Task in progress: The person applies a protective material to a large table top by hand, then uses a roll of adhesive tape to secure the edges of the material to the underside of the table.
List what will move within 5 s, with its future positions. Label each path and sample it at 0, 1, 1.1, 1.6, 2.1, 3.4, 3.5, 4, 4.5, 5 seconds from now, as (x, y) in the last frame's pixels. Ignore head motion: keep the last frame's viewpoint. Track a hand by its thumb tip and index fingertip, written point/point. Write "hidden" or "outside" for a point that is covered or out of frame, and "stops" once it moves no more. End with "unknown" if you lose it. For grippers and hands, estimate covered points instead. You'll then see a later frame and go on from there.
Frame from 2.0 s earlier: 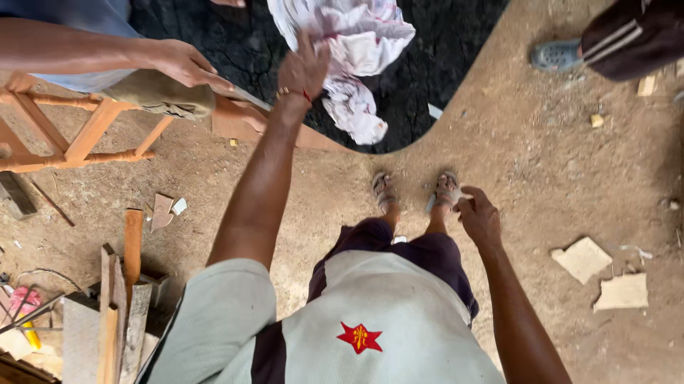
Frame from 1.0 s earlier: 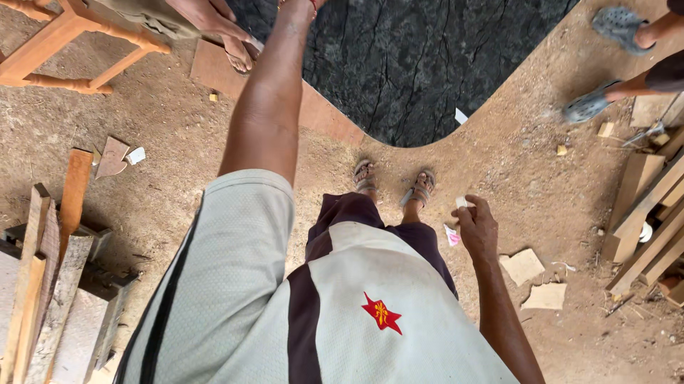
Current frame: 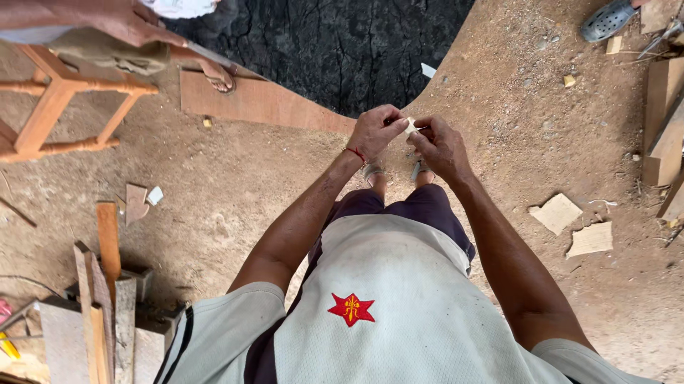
roll of masking tape: (413, 128) hidden hidden hidden (409, 126) hidden hidden hidden hidden (393, 154)
left hand: (408, 122)/(403, 120) (408, 87)/(395, 57) (405, 85)/(394, 53) (418, 96)/(392, 57) (414, 99)/(392, 56) (407, 105)/(396, 107) (404, 101)/(394, 103) (397, 96)/(392, 66) (404, 107)/(393, 61) (408, 108)/(394, 60)
right hand: (416, 133)/(418, 123) (419, 98)/(426, 96) (419, 98)/(424, 95) (416, 97)/(417, 96) (408, 103)/(405, 103) (409, 114)/(417, 120) (409, 111)/(417, 118) (405, 112)/(412, 112) (403, 110)/(406, 108) (397, 135)/(395, 140)

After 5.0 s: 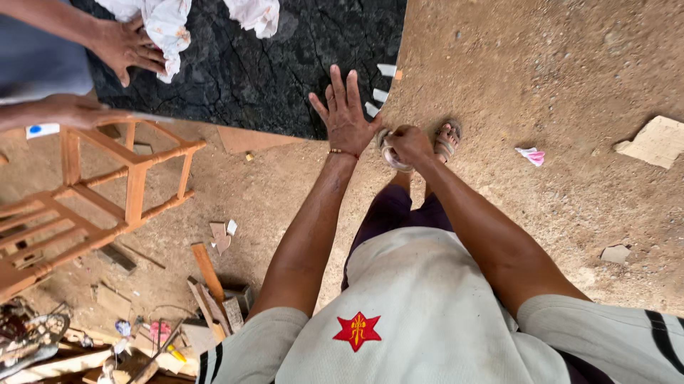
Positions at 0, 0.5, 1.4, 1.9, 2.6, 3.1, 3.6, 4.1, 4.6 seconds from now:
roll of masking tape: (393, 155) (396, 134) hidden hidden (387, 158) (374, 145) (358, 157) hidden hidden
left hand: (386, 109)/(349, 73) (352, 103)/(351, 87) (366, 117)/(354, 114) (373, 127)/(348, 88) (372, 120)/(348, 84) (338, 110)/(342, 90) (351, 144)/(341, 143) (350, 129)/(338, 95) (359, 135)/(348, 98)
right hand: (391, 135)/(392, 139) (398, 147)/(399, 129) (368, 131)/(381, 132) (372, 125)/(376, 123) (387, 139)/(387, 146) (374, 155)/(378, 144) (353, 153)/(362, 155) (355, 138)/(364, 144) (358, 137)/(363, 140)

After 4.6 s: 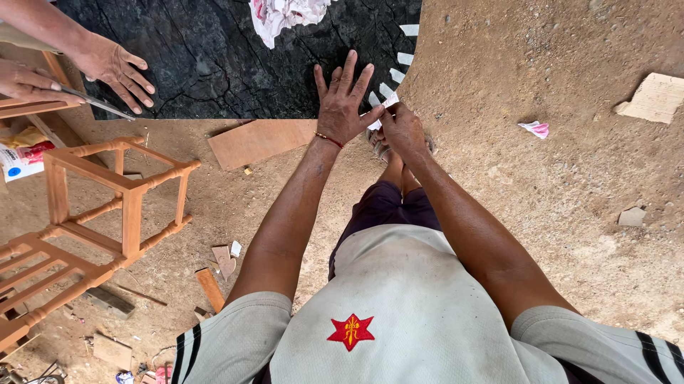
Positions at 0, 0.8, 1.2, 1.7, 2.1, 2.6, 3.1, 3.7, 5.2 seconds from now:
roll of masking tape: hidden (368, 146) (392, 137) (361, 135) (359, 139) (357, 144) (355, 148) (384, 144) (340, 190)
small white rag with pink stains: (286, 15) (286, 15) (286, 15) (286, 15) (286, 15) (286, 15) (286, 15) (286, 15) (346, 172)
left hand: (385, 105)/(371, 65) (384, 104)/(372, 63) (371, 85)/(371, 63) (363, 126)/(351, 121) (361, 108)/(347, 101) (361, 121)/(353, 80) (364, 121)/(361, 83) (353, 91)/(356, 74) (336, 158)/(340, 157)
right hand: (383, 109)/(386, 114) (373, 131)/(371, 139) (390, 148)/(391, 140) (359, 135)/(362, 138) (362, 121)/(361, 136) (364, 120)/(362, 130) (367, 129)/(360, 134) (383, 154)/(380, 151) (337, 197)/(341, 191)

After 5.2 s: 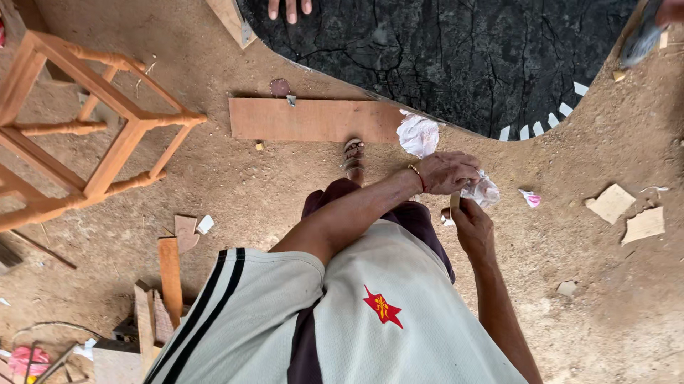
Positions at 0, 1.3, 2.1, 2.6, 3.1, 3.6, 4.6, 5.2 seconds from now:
roll of masking tape: (455, 203) (492, 212) (470, 190) (479, 183) (473, 191) (466, 191) (478, 211) (431, 162)
small white rag with pink stains: (480, 189) (303, 67) (279, 25) (368, 104) outside (299, 53) (258, 109) (232, 123)
left hand: (467, 172)/(473, 173) (268, 64)/(262, 65) (277, 27)/(268, 33) (352, 102)/(348, 99) outside (296, 48)/(298, 60) (253, 96)/(250, 96) (218, 114)/(216, 120)
right hand: (455, 208)/(451, 204) (491, 213)/(490, 209) (469, 193)/(466, 191) (480, 186)/(477, 182) (472, 191)/(469, 189) (465, 193)/(464, 189) (477, 214)/(476, 209) (430, 168)/(427, 164)

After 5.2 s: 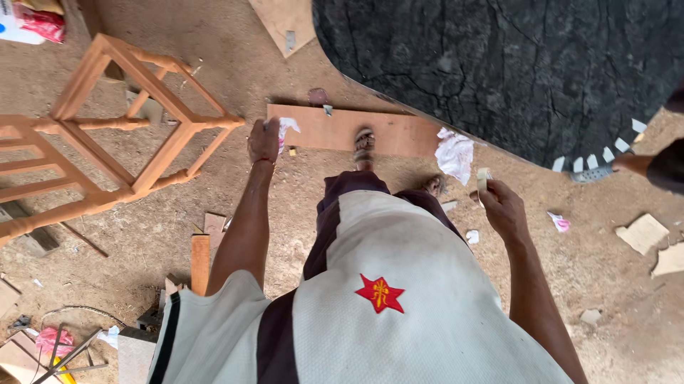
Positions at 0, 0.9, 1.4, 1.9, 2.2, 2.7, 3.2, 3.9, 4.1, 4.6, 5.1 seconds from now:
roll of masking tape: (483, 183) (473, 198) (482, 151) (500, 181) hidden hidden hidden hidden (476, 172) (508, 188) (513, 175)
small white rag with pink stains: (284, 129) (283, 7) outside stops
left hand: (274, 121)/(271, 126) (286, 17)/outside (439, 40)/(454, 23) (503, 171)/(497, 164) (542, 162)/(537, 156) (540, 162)/(539, 156) (534, 161)/(571, 139) (533, 169)/(574, 135) (529, 170)/(571, 135) (516, 165)/(566, 133) (521, 171)/(514, 161)
right hand: (482, 190)/(478, 185) (471, 202)/(471, 197) (478, 164)/(474, 156) (501, 181)/(494, 182) (543, 175)/(521, 190) (543, 172)/(519, 184) (533, 170)/(511, 178) (516, 170)/(500, 169) (493, 164)/(483, 165) (501, 191)/(494, 188) (517, 175)/(501, 176)

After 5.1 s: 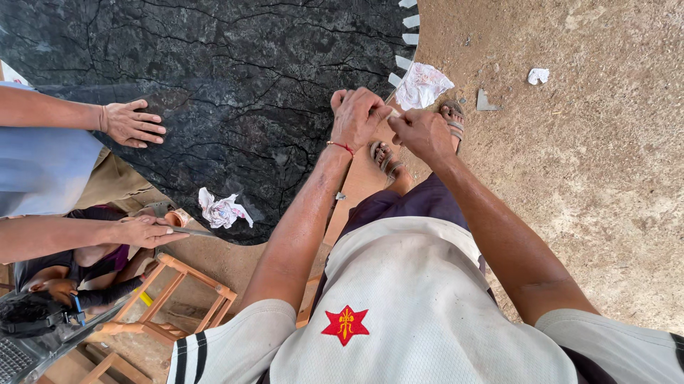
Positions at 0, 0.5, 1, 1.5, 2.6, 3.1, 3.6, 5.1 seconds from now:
roll of masking tape: (395, 119) (394, 127) (393, 133) (392, 138) (385, 137) hidden hidden (382, 142)
left hand: (393, 111)/(382, 113) (381, 98)/(358, 66) (388, 106)/(367, 63) (390, 104)/(363, 62) (381, 132)/(373, 134) (373, 111)/(363, 112) (370, 111)/(356, 83) (378, 137)/(367, 139)
right hand: (393, 120)/(395, 127) (392, 106)/(403, 121) (392, 106)/(397, 115) (391, 118)/(392, 128) (384, 143)/(385, 145) (376, 121)/(385, 140) (379, 121)/(382, 135) (383, 148)/(386, 149)

